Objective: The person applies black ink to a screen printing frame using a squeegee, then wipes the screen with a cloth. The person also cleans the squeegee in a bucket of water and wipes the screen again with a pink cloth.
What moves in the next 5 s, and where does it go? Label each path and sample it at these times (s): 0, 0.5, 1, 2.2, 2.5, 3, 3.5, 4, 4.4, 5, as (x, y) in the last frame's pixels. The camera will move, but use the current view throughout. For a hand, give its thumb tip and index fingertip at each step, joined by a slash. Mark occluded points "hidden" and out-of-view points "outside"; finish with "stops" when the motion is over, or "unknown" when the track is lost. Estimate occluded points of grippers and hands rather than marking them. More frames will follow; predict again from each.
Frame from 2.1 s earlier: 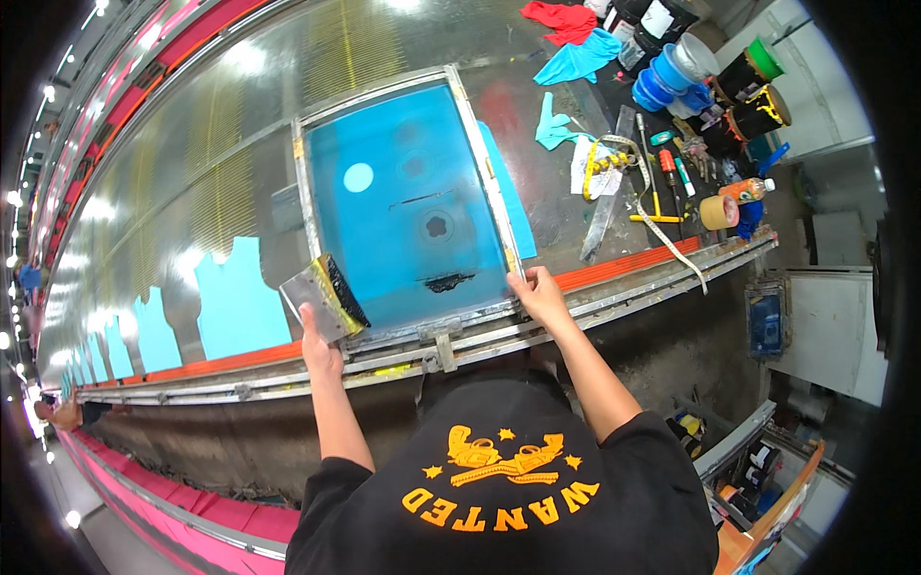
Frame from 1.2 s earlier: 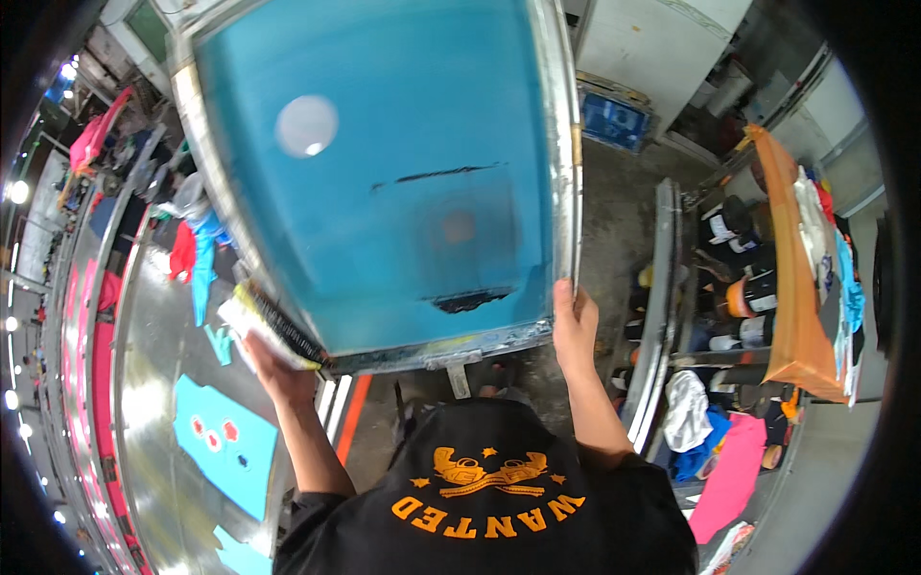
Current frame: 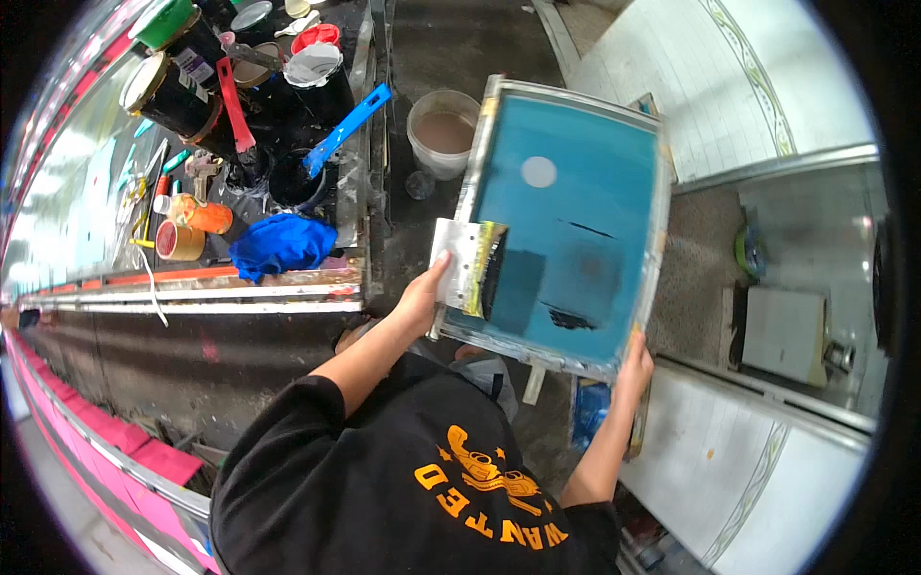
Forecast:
blue mesh screen printing frame: (561, 230) (491, 178) (473, 170) (485, 179) stops
metal squeegee with yellow tape: (469, 267) (440, 248) (438, 237) (626, 183) (634, 189) (642, 110) (685, 91) (695, 110) (656, 110) (706, 59)
black ink tub with blue spatula: (299, 178) (299, 178) (299, 178) (294, 182) (302, 183) (458, 181) (543, 151) (561, 118) (561, 131) (544, 107)
left hand: (446, 254)/(464, 265) (423, 253)/(436, 250) (446, 246)/(433, 244) (327, 166)/(289, 213) (329, 174)/(300, 198) (466, 223)/(409, 175) (456, 186)/(489, 119) (452, 134)/(521, 85) (443, 147)/(523, 85) (432, 122)/(517, 71)
right hand: (643, 335)/(631, 333) (597, 202)/(588, 213) (555, 196)/(552, 209) (636, 191)/(636, 176) (644, 199)/(643, 184) (663, 136)/(661, 113) (698, 126)/(695, 107) (676, 125)/(695, 95) (670, 121)/(683, 100) (717, 89)/(714, 71)

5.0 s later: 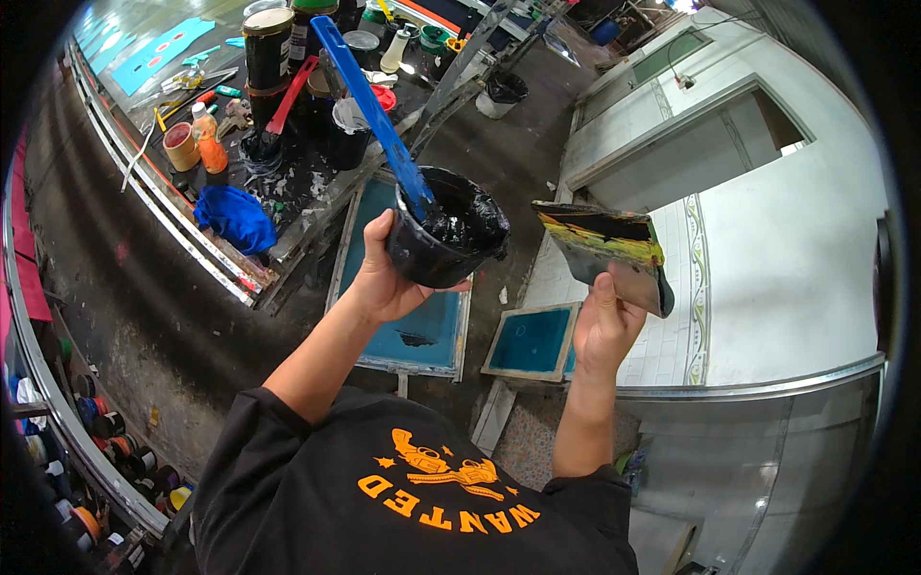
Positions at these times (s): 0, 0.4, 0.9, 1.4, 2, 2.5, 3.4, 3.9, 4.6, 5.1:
metal squeegee with yellow tape: (607, 256) (588, 275) (569, 259) (490, 310) (411, 354) (412, 336) (490, 256) (494, 251) (519, 310) (533, 370)
black ink tub with blue spatula: (443, 229) (463, 229) (481, 242) (307, 256) (252, 271) (251, 261) (358, 253) (382, 248) (280, 218) (291, 187)
left hand: (378, 201)/(458, 206) (403, 203)/(474, 210) (407, 209)/(491, 217) (249, 262)/(310, 223) (198, 290)/(240, 254) (200, 285)/(237, 247) (312, 247)/(365, 242) (338, 226)/(406, 232) (256, 221)/(298, 208) (275, 205)/(284, 200)
right hand: (605, 282)/(611, 267) (576, 292)/(601, 276) (557, 268)/(575, 256) (488, 329)/(497, 339) (419, 365)/(414, 351) (429, 345)/(424, 332) (487, 273)/(494, 252) (486, 269)/(504, 246) (519, 329)/(526, 328) (532, 385)/(538, 388)

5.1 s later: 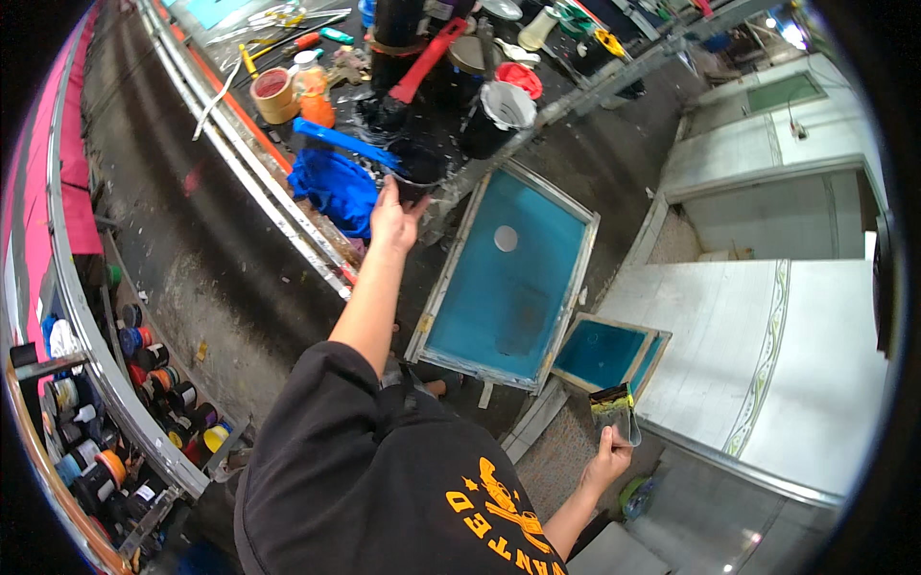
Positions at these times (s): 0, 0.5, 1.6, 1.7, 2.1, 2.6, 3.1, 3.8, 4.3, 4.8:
metal squeegee with yellow tape: (614, 413) (618, 398) (409, 419) (396, 424) (409, 436) hidden hidden hidden hidden hidden
teal wiping cloth: hidden hidden hidden hidden hidden hidden hidden hidden (495, 229) (491, 248)
left hand: (386, 180)/(396, 174) (378, 191)/(372, 181) (411, 419)/(417, 412) (401, 415)/(404, 413) (400, 422)/(401, 431) (422, 455)/(415, 450) (426, 457)/(419, 459) (419, 472)/(414, 465) (420, 452)/(419, 443) (416, 455)/(412, 452)
right hand: (609, 428)/(613, 430) (617, 410)/(619, 411) (596, 325)/(583, 327) (599, 300)/(590, 303) (517, 252)/(513, 252) (480, 257)/(475, 255) (483, 265)/(482, 259) (479, 260)/(479, 259) (500, 221)/(504, 217) (491, 237)/(492, 239)

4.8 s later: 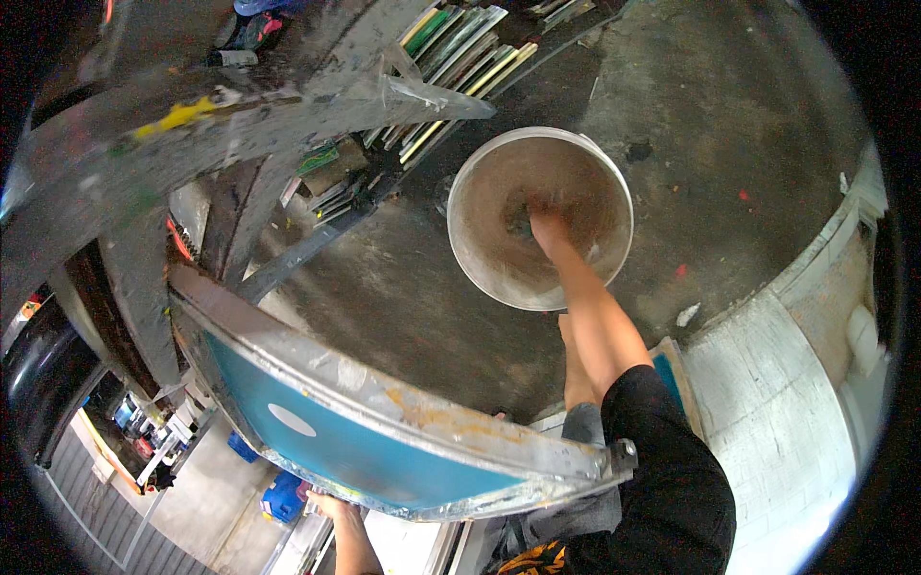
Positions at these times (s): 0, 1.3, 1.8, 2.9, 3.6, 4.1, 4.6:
metal squeegee with yellow tape: hidden hidden (325, 475) (323, 455) stops
teal wiping cloth: (524, 220) (563, 249) hidden (398, 464) (363, 444) (364, 461) (388, 463)
left hand: (304, 488)/(321, 472) (309, 476)/(330, 470) (310, 466)/(329, 459) (312, 454)/(340, 445) stops
right hand: (523, 203)/(538, 199) (550, 220)/(548, 226) (649, 179)/(637, 189) (408, 472)/(387, 456) (390, 458)/(353, 439) (393, 476)/(362, 464) (412, 478)/(385, 466)

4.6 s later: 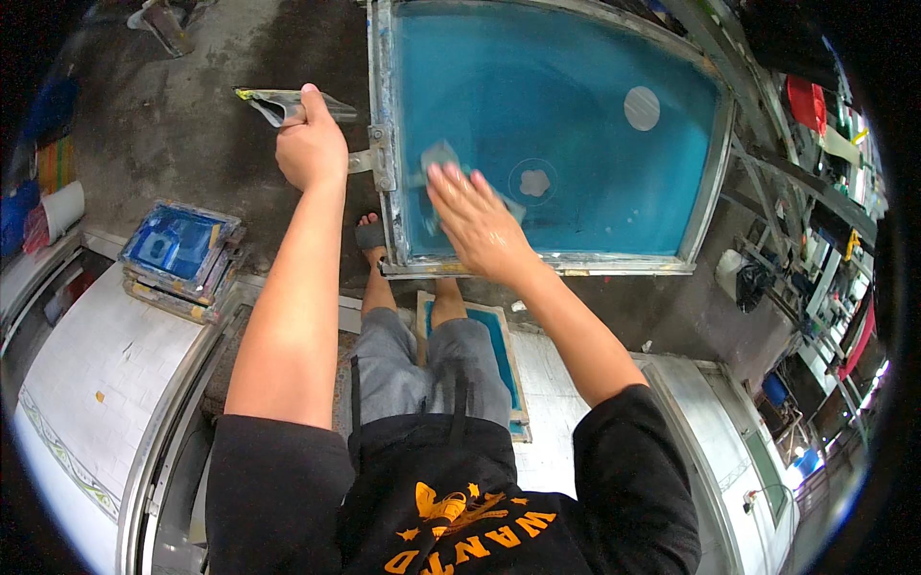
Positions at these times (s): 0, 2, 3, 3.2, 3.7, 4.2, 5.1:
metal squeegee with yellow tape: (294, 106) (293, 110) (290, 110) (291, 106) (284, 107) (274, 103) (274, 105)
teal wiping cloth: (458, 180) (525, 111) (518, 201) (571, 122) (604, 322) hidden hidden
left hand: (309, 86)/(318, 117) (308, 91)/(329, 129) (305, 89)/(316, 124) (310, 84)/(313, 122) (299, 87)/(306, 115) (290, 82)/(294, 112) (293, 83)/(295, 112)
right hand: (460, 216)/(446, 179) (507, 151)/(526, 103) (492, 241)/(510, 192) (507, 151)/(549, 108) (618, 326)/(610, 294) (524, 214)/(506, 201) (526, 233)/(511, 222)

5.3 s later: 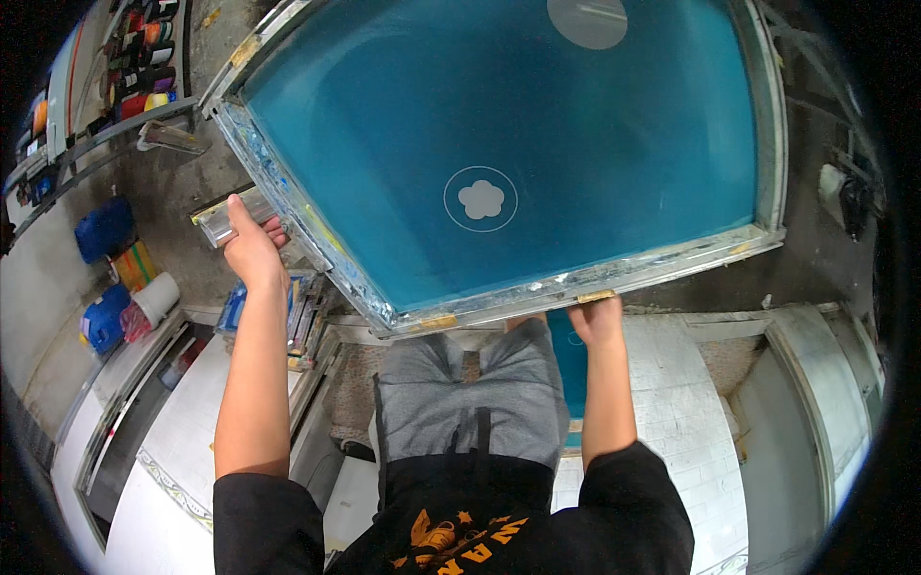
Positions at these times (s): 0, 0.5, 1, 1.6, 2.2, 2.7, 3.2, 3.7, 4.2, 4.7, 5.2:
metal squeegee with yellow tape: (233, 216) (254, 199) (257, 197) (235, 209) (224, 217) (230, 221) (224, 240) (178, 306) (189, 271) hidden hidden
teal wiping cloth: hidden (524, 146) (457, 129) (601, 311) hidden hidden (611, 316) (533, 287) (433, 252) (584, 226) (618, 195)
left hand: (235, 195)/(263, 208) (251, 185)/(287, 196) (256, 183)/(289, 193) (236, 190)/(267, 206) (228, 193)/(252, 206) (232, 197)/(263, 209) (205, 240)/(242, 235) (162, 306)/(184, 296) (173, 272)/(197, 262) (269, 307)/(281, 303) (303, 321)/(318, 318)
right hand: (609, 267)/(592, 257) (530, 201)/(573, 151) (452, 188)/(451, 132) (617, 321)/(611, 286) (555, 220)/(526, 198) (660, 269)/(634, 229) (615, 300)/(624, 265) (453, 304)/(465, 277) (412, 237)/(417, 220) (584, 230)/(588, 205) (623, 194)/(613, 191)

